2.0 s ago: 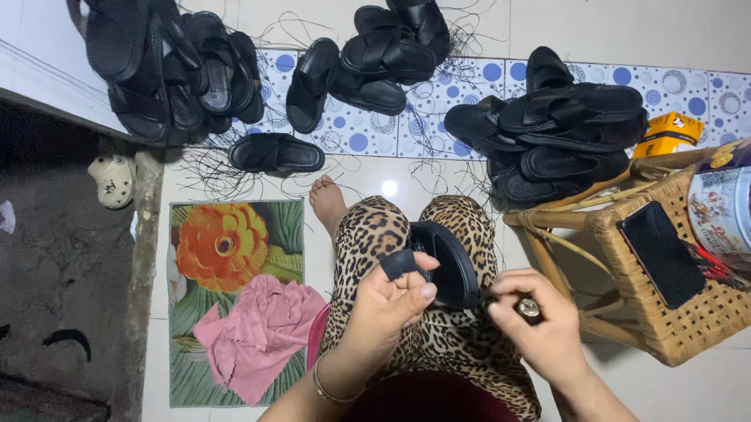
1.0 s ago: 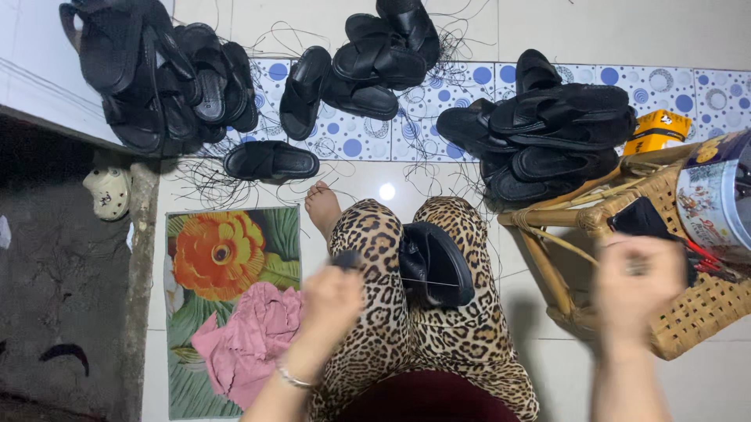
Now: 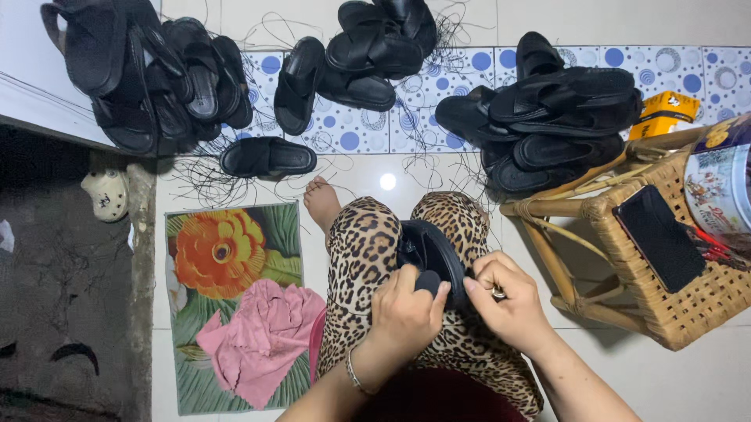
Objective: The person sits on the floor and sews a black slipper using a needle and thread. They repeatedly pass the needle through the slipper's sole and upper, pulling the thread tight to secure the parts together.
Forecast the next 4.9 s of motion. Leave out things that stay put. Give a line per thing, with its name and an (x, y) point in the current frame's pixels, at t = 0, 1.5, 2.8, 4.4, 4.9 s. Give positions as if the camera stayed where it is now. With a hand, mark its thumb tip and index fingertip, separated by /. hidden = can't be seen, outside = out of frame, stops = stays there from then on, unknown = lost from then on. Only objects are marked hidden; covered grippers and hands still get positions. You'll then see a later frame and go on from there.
sewing awl needle: (496, 292) (492, 291) (465, 285) (512, 294) (522, 299)
black sewing thread: (460, 295) (362, 273) (442, 285) (437, 286) (471, 287)
left hand: (448, 285)/(419, 305) (460, 303)/(439, 247) (446, 297)/(447, 284) unknown
right hand: (470, 281)/(491, 296) (510, 301)/(471, 282) (475, 296)/(473, 281) (498, 300)/(483, 284) (502, 307)/(494, 288)

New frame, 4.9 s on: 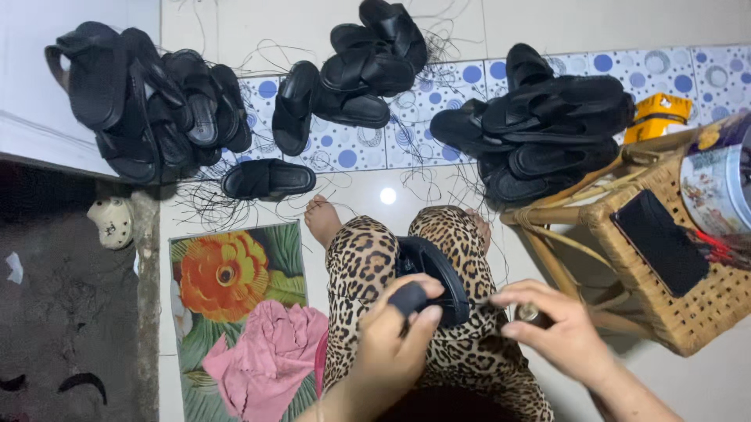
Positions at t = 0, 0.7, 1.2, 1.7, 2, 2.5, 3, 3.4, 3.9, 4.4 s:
sewing awl needle: (524, 312) (513, 303) (456, 324) (648, 219) (495, 309) (490, 284) (500, 285) (481, 301) (479, 297) (468, 297)
black sewing thread: (472, 304) (468, 306) (447, 317) (465, 304) (440, 308) (407, 303) (363, 298) (418, 305) (347, 308) (350, 311)
left hand: (431, 315)/(439, 298) (422, 299)/(425, 292) (438, 318)/(427, 333) (411, 344)/(404, 347) (336, 276)/(362, 272) (334, 265)/(355, 271) (262, 283)/(267, 292) (397, 288)/(374, 264) (462, 316)/(434, 263) (421, 313)/(420, 303)
right hand: (504, 321)/(496, 302) (503, 311)/(504, 327) (456, 321)/(449, 316) (618, 208)/(625, 194) (479, 316)/(466, 299) (485, 256)/(484, 287) (507, 304)/(476, 270) (501, 309)/(464, 297) (498, 309)/(467, 293) (476, 306)/(464, 290)

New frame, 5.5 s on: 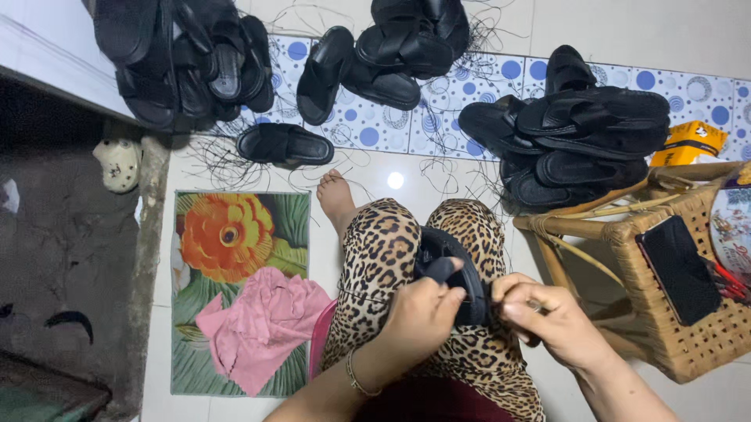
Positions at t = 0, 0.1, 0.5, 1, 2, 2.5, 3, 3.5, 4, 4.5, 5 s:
black cross-strap slipper: (453, 270) (452, 269) (451, 262) (451, 262) (451, 262) (443, 264) (441, 279) (444, 275) stops
sewing awl needle: (533, 307) (532, 306) (484, 319) (492, 315) (515, 303) (487, 270) (525, 309) (492, 330) (492, 321) (485, 313) (492, 313)
black sewing thread: (492, 305) (479, 301) (456, 306) (494, 290) (458, 296) (405, 294) (405, 314) (361, 303) (361, 303) (459, 324) (466, 316)
left hand: (460, 292)/(458, 263) (453, 286)/(453, 268) (461, 309)/(461, 286) (431, 322)/(435, 330) (452, 314)/(448, 295) (348, 297)/(339, 285) (357, 295)/(350, 306) (465, 347)/(447, 277) (470, 339)/(451, 271) (439, 330)/(441, 328) (457, 324)/(466, 301)
right hand: (512, 306)/(511, 317) (507, 315)/(516, 333) (470, 318)/(461, 306) (586, 249)/(592, 226) (479, 290)/(473, 292) (475, 275)/(468, 249) (521, 327)/(505, 282) (506, 346)/(473, 320) (502, 338)/(473, 317) (491, 327)/(496, 313) (522, 334)/(488, 309)

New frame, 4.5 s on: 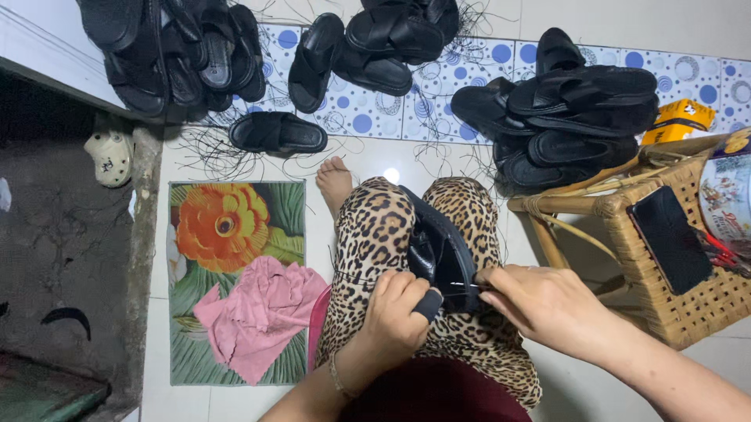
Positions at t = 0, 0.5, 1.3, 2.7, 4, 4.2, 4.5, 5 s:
sewing awl needle: (479, 285) (486, 286) (488, 290) (520, 292) (520, 292) (496, 282) (512, 274) (486, 281)
black sewing thread: (453, 294) (460, 287) (453, 297) (485, 288) (411, 273) (408, 275) (452, 274) (381, 285)
left hand: (433, 300)/(435, 298) (451, 294)/(460, 273) (451, 303)/(440, 260) (451, 278)/(450, 244) (312, 223)/(331, 237) (328, 221)/(345, 239) (433, 272)/(437, 262) (297, 240)/(289, 256)
right hand: (484, 298)/(489, 284) (515, 305)/(481, 281) (507, 303)/(477, 285) (502, 289)/(502, 307) (489, 293)/(482, 298) (487, 252)/(484, 277) (481, 263)/(476, 276) (509, 296)/(477, 274)

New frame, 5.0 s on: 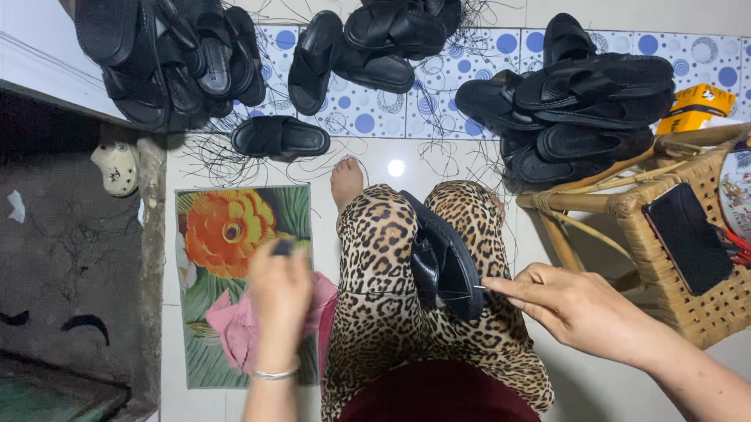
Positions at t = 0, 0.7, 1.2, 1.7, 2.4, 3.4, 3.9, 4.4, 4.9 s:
sewing awl needle: (495, 291) (482, 288) (486, 285) (498, 290) (522, 279) (490, 291) (481, 287) (490, 288) (531, 290)
black sewing thread: (387, 293) (360, 290) (368, 297) (464, 289) (441, 287) (362, 273) (460, 293) (464, 288) (492, 288)
left hand: (301, 251)/(294, 266) (475, 309)/(450, 247) (457, 318)/(459, 309) (462, 295)/(467, 265) (390, 272)/(398, 270) (478, 312)/(452, 252) (439, 301)/(440, 290) (455, 297)/(454, 296) (460, 285)/(461, 256)
right hand: (519, 306)/(485, 283) (499, 300)/(485, 286) (494, 297)/(483, 277) (524, 310)/(487, 283) (529, 298)/(500, 269) (508, 305)/(479, 288) (493, 301)/(487, 284) (523, 311)/(485, 285) (518, 294)/(514, 296)

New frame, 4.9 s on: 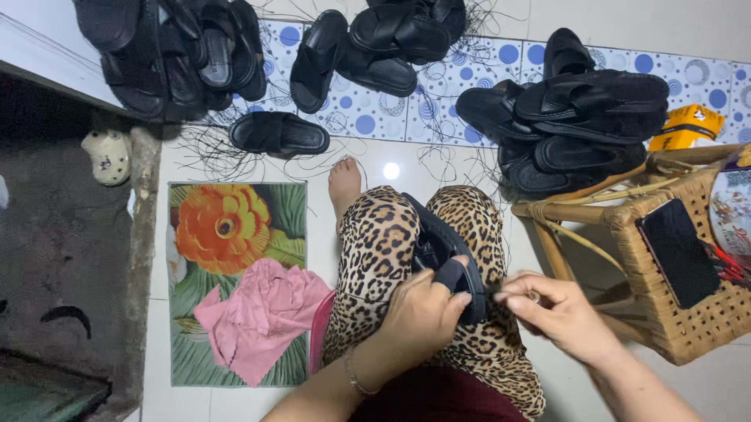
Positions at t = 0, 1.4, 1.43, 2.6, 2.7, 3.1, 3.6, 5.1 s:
sewing awl needle: (528, 298) (522, 291) (518, 290) (491, 292) (492, 293) (480, 289) (481, 286) (491, 291)
black sewing thread: (490, 294) (418, 287) (418, 287) (359, 275) (359, 275) (359, 275) (459, 293) (455, 298)
left hand: (459, 290)/(460, 262) (323, 238)/(342, 250) (328, 238)/(347, 253) (469, 311)/(441, 258) (477, 312)/(449, 258) (475, 306)/(450, 250) (462, 317)/(456, 320) (463, 308)/(447, 275)
right hand: (515, 301)/(511, 303) (507, 285)/(501, 311) (506, 277)/(504, 309) (516, 303)/(479, 287) (522, 304)/(481, 287) (504, 304)/(484, 286) (493, 300)/(483, 280) (527, 309)/(480, 285)

